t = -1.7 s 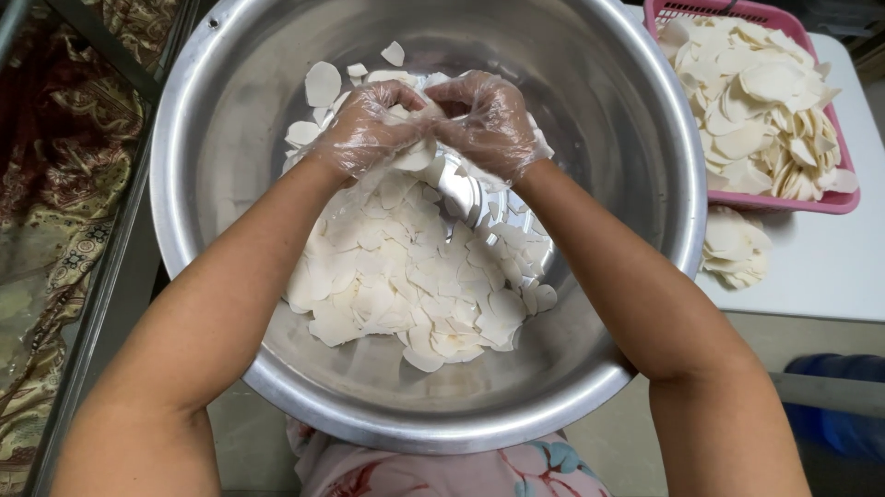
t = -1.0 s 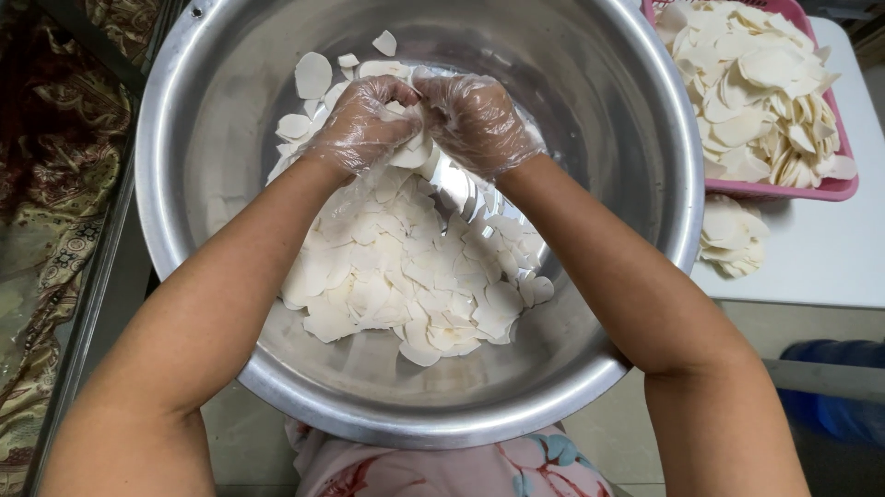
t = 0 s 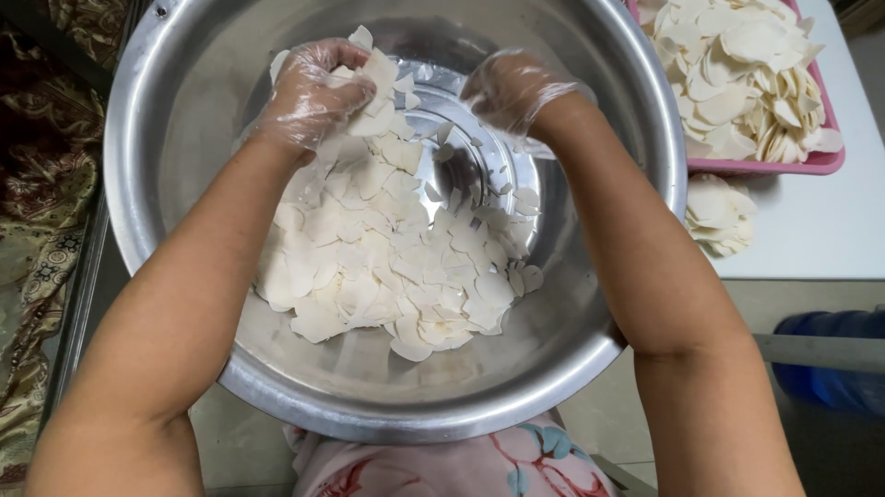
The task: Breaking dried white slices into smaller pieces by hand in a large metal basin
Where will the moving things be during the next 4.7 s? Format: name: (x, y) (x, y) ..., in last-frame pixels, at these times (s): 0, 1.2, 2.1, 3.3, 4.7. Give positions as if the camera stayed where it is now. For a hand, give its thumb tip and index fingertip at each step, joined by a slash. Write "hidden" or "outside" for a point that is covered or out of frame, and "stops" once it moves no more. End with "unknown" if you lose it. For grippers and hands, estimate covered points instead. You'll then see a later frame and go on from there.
handful of dried white slices: (371, 94) (381, 100) (387, 104) (397, 83) (412, 90)
left hand: (366, 89)/(368, 70) (369, 108)/(372, 94) (389, 110)/(386, 88) (391, 80)/(396, 65) (407, 75)/(414, 44)
right hand: (487, 109)/(466, 102) (429, 142)/(427, 137) (406, 125)/(403, 72) (442, 73)/(437, 51) (405, 76)/(406, 80)

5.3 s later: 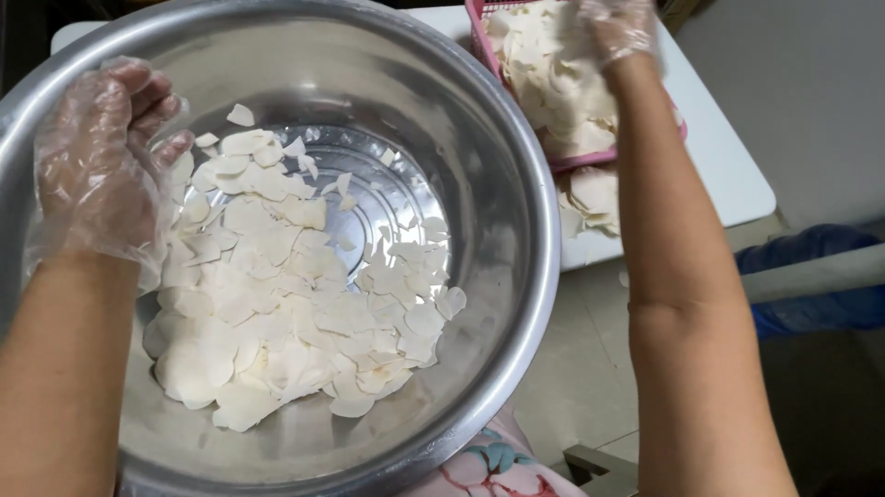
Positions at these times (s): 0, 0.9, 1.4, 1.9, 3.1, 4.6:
handful of dried white slices: hidden hidden (253, 327) (253, 331) (273, 168) (308, 186)
left hand: (117, 87)/(135, 79) (94, 96)/(135, 97) (129, 115)/(172, 108) (111, 102)/(136, 99) (221, 152)/(218, 153) (211, 165)/(204, 158)
right hand: (593, 12)/(594, 21) (305, 296)/(277, 255) (266, 331)/(209, 313) (260, 319)/(219, 316) (284, 147)/(272, 150) (322, 161)/(289, 153)

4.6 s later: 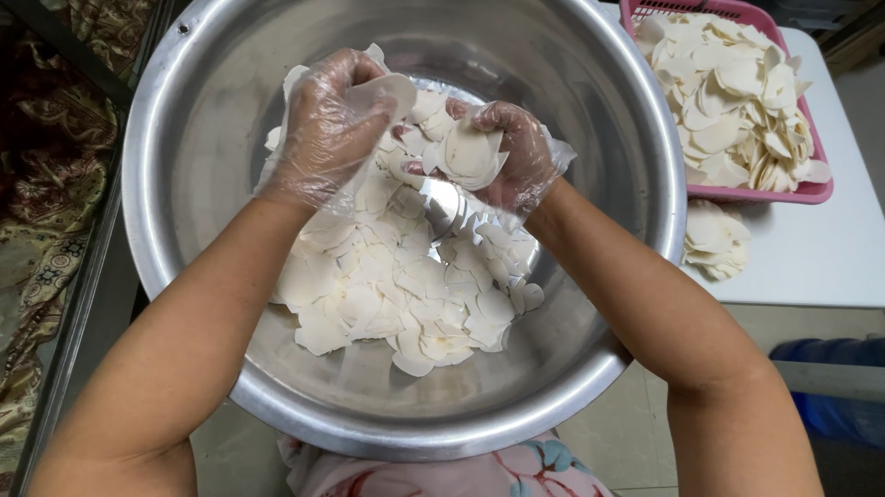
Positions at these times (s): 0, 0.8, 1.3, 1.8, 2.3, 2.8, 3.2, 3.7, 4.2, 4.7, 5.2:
handful of dried white slices: (462, 146) (453, 151) (451, 150) (452, 148) (459, 145) (455, 143) (451, 140) (454, 146) (443, 130) (453, 141) (443, 126)
left hand: (384, 103)/(381, 95) (379, 99)/(385, 72) (390, 135)/(399, 108) (391, 126)/(391, 112) (434, 133)/(446, 121) (410, 139)/(431, 117) (399, 127)/(431, 75) (446, 163)/(454, 125) (405, 132)/(434, 90) (454, 184)/(460, 140) (435, 142)/(436, 131)
right hand: (483, 125)/(451, 110) (470, 130)/(414, 108) (473, 128)/(417, 107) (475, 123)/(425, 99) (478, 107)/(430, 88) (482, 112)/(425, 89) (483, 110)/(430, 93) (483, 101)/(433, 86) stops

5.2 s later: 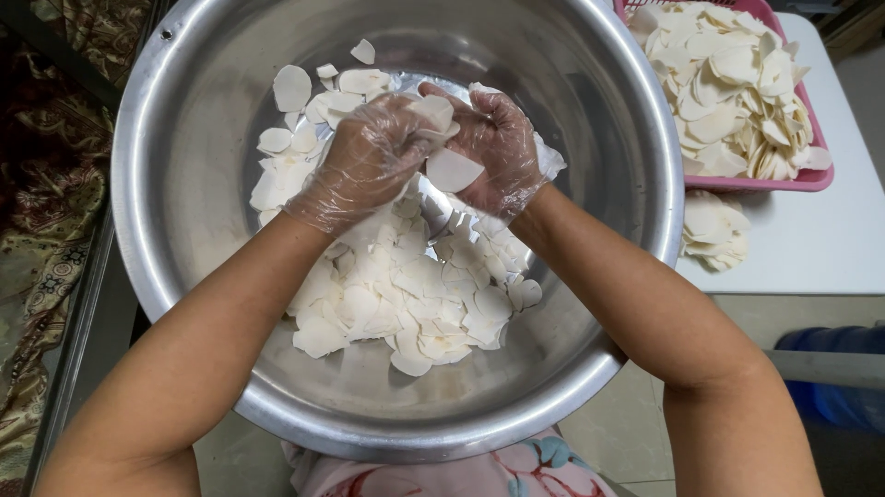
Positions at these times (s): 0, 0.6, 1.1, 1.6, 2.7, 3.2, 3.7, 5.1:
handful of dried white slices: (437, 127) (434, 135) (440, 132) (395, 101) (405, 118) (425, 135) (771, 56) hidden
left hand: (429, 143)/(430, 132) (410, 132)/(433, 105) (430, 181)/(462, 136) (397, 113)/(395, 79) (390, 115)/(397, 75) (400, 127)/(409, 55) (341, 50)/outside (362, 82)/(358, 21)
right hand: (477, 96)/(422, 88) (474, 96)/(415, 92) (478, 93)/(425, 89) (460, 104)/(421, 101) (441, 139)/(412, 105) (436, 125)/(439, 101) (783, 52)/(798, 21) (446, 224)/(444, 207)

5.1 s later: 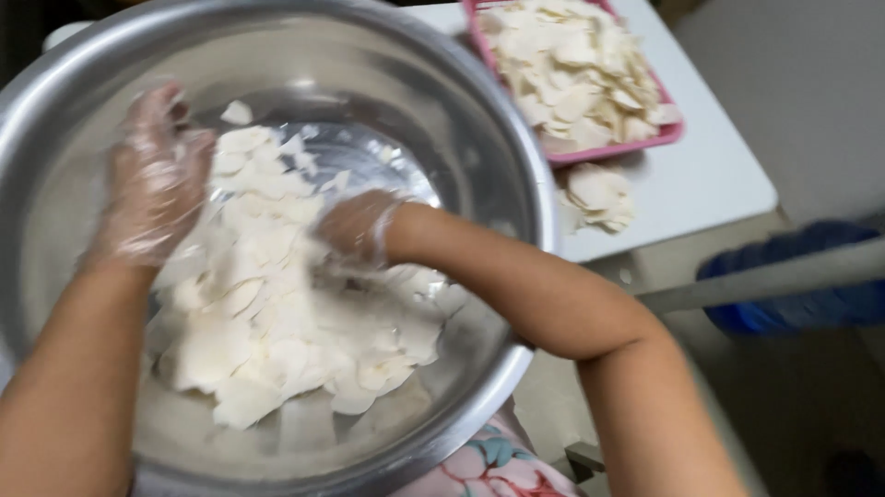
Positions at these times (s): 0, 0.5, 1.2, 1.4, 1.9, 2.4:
small bunch of dried white slices: hidden hidden hidden hidden (294, 235) (277, 200)
left hand: (200, 142)/(173, 85) (193, 215)/(220, 206) (219, 277)/(228, 258) (220, 281)/(235, 260) (239, 238)/(239, 244) (253, 210)/(256, 185)
right hand: (338, 256)/(335, 239) (335, 252)/(326, 248) (395, 294)/(383, 278) (398, 290)/(391, 284) (313, 233)/(304, 228) (305, 194)/(286, 179)

